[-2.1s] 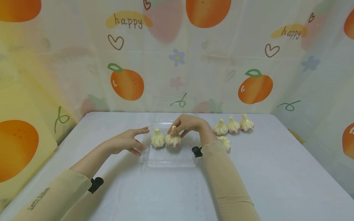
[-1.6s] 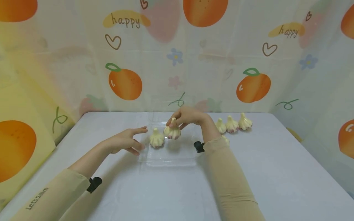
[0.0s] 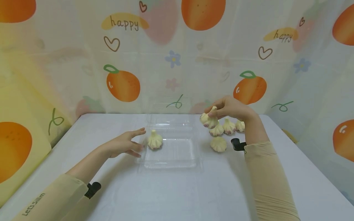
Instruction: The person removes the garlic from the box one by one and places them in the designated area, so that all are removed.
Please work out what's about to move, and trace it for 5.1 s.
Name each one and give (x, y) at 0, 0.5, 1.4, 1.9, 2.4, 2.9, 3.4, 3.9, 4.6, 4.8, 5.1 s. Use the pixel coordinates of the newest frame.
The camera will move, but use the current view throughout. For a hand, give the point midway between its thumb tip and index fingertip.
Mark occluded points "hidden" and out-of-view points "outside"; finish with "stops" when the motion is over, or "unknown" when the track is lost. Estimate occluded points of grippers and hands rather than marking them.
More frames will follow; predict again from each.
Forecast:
garlic bulb with purple tinge: (209, 119) (224, 121) (237, 137) (238, 140) stops
right hand: (203, 115) (218, 117) (231, 132) (231, 135) (231, 136) (230, 137) (230, 137) (230, 135) (226, 113) (220, 109) (208, 106)

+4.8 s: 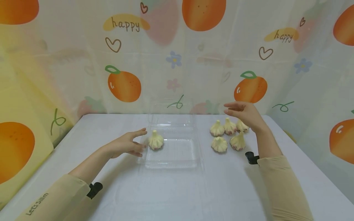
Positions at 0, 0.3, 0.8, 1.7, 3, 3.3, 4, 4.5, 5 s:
pale garlic bulb: (156, 142) (156, 142) (156, 142) (156, 142) (156, 142) (155, 143) (155, 143) (155, 139) (155, 134)
right hand: (220, 109) (208, 106) (189, 110) (152, 116) (150, 139) (152, 142) (153, 143) (153, 139) (153, 135)

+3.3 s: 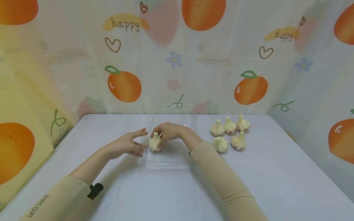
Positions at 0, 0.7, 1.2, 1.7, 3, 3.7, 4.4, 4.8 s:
pale garlic bulb: (155, 143) (155, 143) (155, 139) (155, 134) (173, 114) (190, 108) (220, 112) (231, 115)
right hand: (152, 143) (153, 143) (153, 139) (153, 135) (169, 116) (186, 111) (214, 113) (225, 117)

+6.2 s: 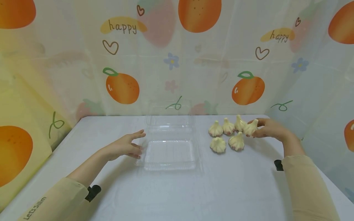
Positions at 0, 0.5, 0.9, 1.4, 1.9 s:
pale garlic bulb: (251, 129) (251, 136) (251, 138) stops
right hand: (245, 130) (246, 137) (246, 138) (246, 139) (245, 136)

